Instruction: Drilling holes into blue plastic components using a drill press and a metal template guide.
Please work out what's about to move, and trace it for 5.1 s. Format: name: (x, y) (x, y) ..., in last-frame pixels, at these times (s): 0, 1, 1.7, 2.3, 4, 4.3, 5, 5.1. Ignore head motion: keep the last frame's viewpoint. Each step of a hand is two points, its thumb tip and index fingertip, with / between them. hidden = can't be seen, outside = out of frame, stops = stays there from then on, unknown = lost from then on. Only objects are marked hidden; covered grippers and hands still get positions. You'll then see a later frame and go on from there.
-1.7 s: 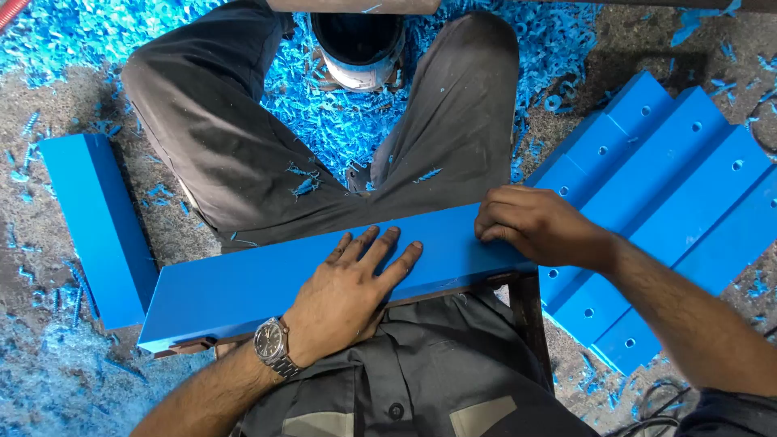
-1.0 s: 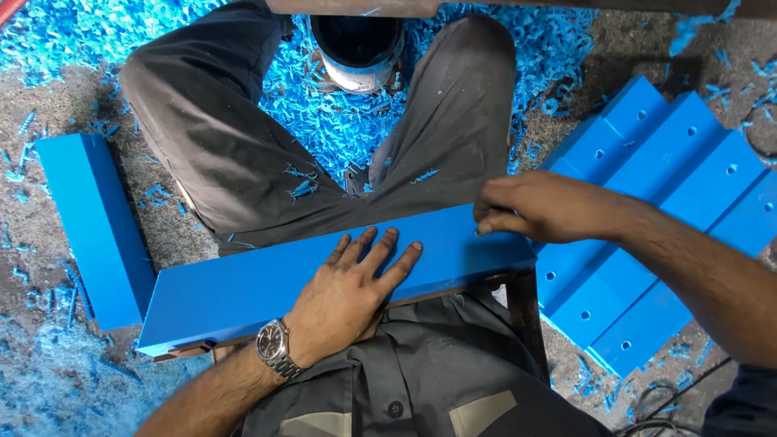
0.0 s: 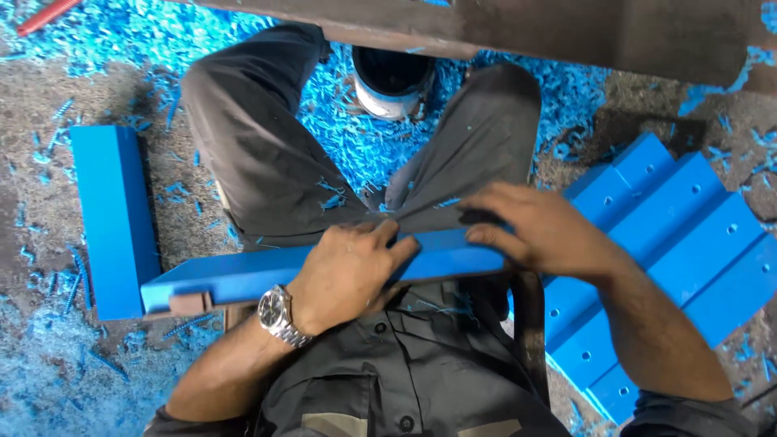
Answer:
rusty metal template with two holes: (340, 293) (312, 225) (343, 139) (290, 129) (290, 105) (298, 96) stops
left hand: (399, 281)/(404, 251) (312, 236)/(295, 204) (299, 145)/(282, 120) (328, 108)/(301, 63) (369, 104)/(346, 17) (376, 93)/(348, 4) (378, 91)/(344, 4) (380, 88)/(344, 2)
right hand: (470, 241)/(462, 208) (349, 194)/(369, 165) (372, 155)/(361, 151) (331, 143)/(327, 130) unknown

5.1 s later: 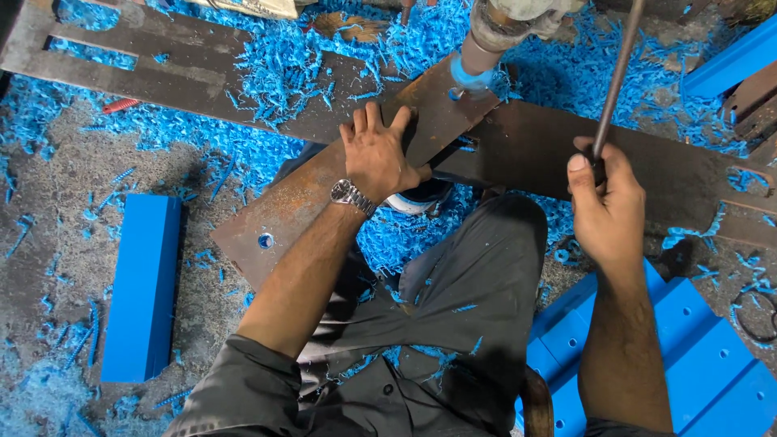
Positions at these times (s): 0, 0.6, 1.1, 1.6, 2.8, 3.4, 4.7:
drill press feed lever: (617, 79) (611, 76) (604, 74) (600, 73) (598, 65) (598, 63) (594, 35)
left hand: (424, 175)/(406, 110) (433, 166)/(394, 84) stops
right hand: (573, 158)/(580, 145) (567, 154)/(570, 158) (557, 152)/(563, 156) (550, 141)/(561, 138) (546, 128)/(560, 129) (545, 115)/(563, 118) (555, 59)/(588, 51)

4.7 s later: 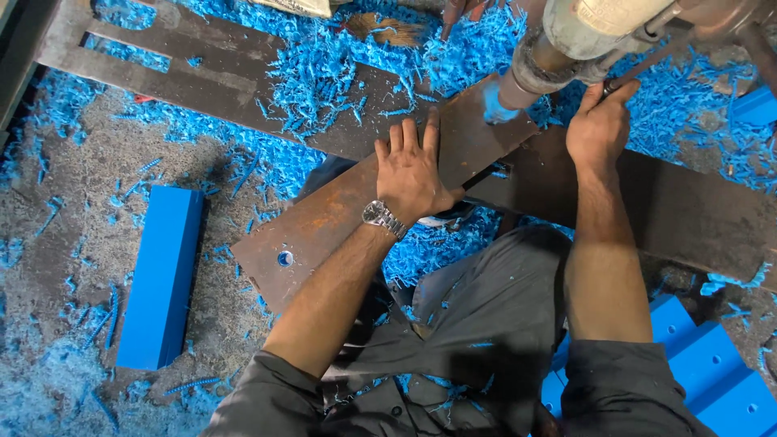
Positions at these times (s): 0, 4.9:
drill press feed lever: (643, 67) (657, 80)
right hand: (595, 83)/(632, 77) outside/(730, 92)

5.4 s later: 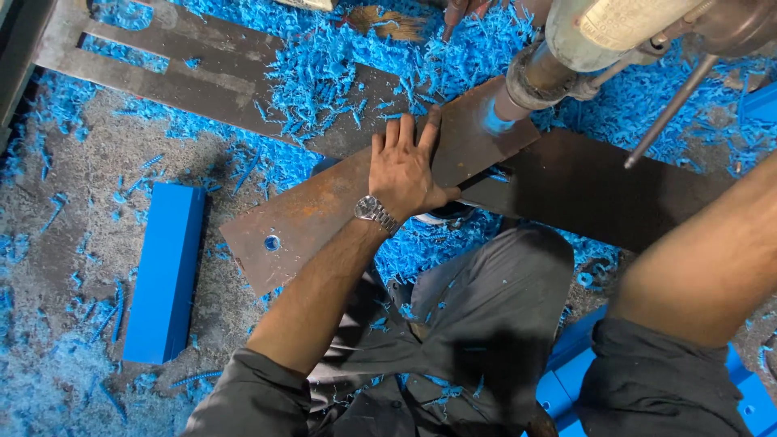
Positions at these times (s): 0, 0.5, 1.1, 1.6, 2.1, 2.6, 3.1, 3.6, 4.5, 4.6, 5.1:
rusty metal template with two holes: (382, 183) (382, 187) (371, 242) (428, 348) (420, 329) (420, 325) (413, 314) (415, 349) (412, 354) (418, 340) (427, 256)
left hand: (455, 196)/(432, 102) (458, 199)/(433, 106) (437, 282)/(444, 193) (495, 411)/(523, 338) (441, 373)/(447, 352) (461, 358)/(456, 346) (354, 297)/(349, 273) (280, 342)/(263, 335) (267, 352)/(252, 347) (260, 340)/(244, 334) (285, 244)/(279, 241)

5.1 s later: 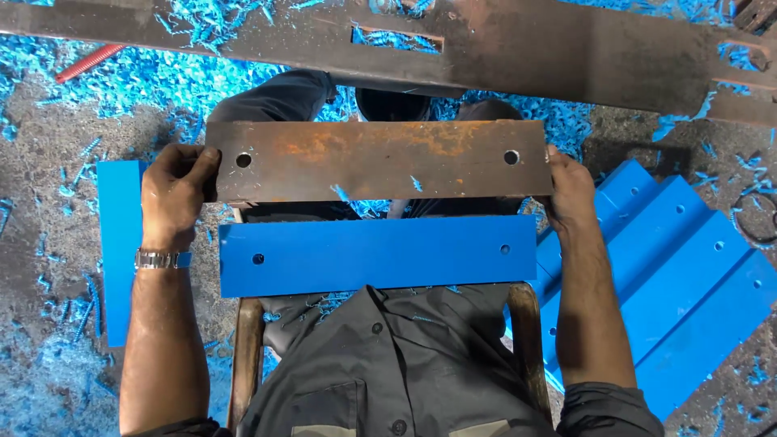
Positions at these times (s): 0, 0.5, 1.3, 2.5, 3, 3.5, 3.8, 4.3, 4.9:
rusty metal template with two holes: (378, 160) (366, 166) (377, 170) (377, 170) (377, 170) (377, 170) (377, 170) (377, 170) (379, 179)
blue plastic plank: (379, 255) (379, 255) (369, 255) (628, 270) (641, 283) (634, 276) (635, 282) (648, 307) hidden
blue plastic plank: (120, 251) (120, 251) (120, 251) (120, 251) (120, 251) (120, 251) (120, 251) (120, 251) (157, 247)
stack of undrilled blue planks: (159, 232) (159, 232) (159, 232) (159, 232) (159, 232) (159, 232) (159, 232) (168, 239) (174, 244)
left hand: (209, 150)/(207, 153) (216, 157)/(206, 159) (231, 235)/(216, 220) (324, 212)/(330, 204) (335, 218)/(339, 211) (321, 217)/(323, 208) (310, 212)/(313, 202) (130, 206)/(142, 208) (202, 254)/(168, 265)
right hand: (557, 151)/(539, 160) (539, 165)/(538, 177) (442, 286)/(437, 220) (584, 275)/(639, 284) (596, 275)/(640, 282) (578, 274)/(635, 254) (576, 278)/(633, 255) (549, 223)/(583, 201) (350, 208)/(338, 150)

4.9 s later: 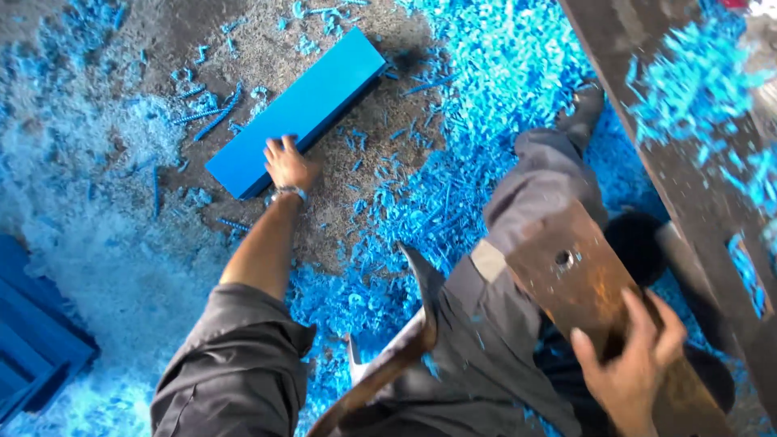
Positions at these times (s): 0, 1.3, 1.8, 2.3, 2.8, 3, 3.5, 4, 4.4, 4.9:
rusty metal template with two holes: (625, 346) (614, 366) (627, 377) (631, 400) outside outside outside (615, 423) (605, 415) (607, 413)
blue plastic plank: (295, 113) (337, 189) (339, 203) (321, 272) (576, 391) (593, 418) outside hidden hidden hidden
stack of undrilled blue planks: (316, 130) (355, 202) (365, 217) (417, 278) stops
left hand: (324, 157)/(290, 136) (342, 208)/(309, 178) (345, 246)/(311, 191) (324, 294)/(322, 234) (499, 408)/(585, 377) (541, 423)/(622, 416) (496, 320)/(501, 286) (503, 334)/(503, 277) (493, 329)/(494, 273) (494, 330)/(495, 276)
right hand: (570, 334)/(629, 295) (565, 351)/(613, 321) (564, 375)/(630, 324) (593, 424)/(664, 378) outside outside outside outside/(610, 398) outside/(604, 394) (555, 435)/(603, 391)

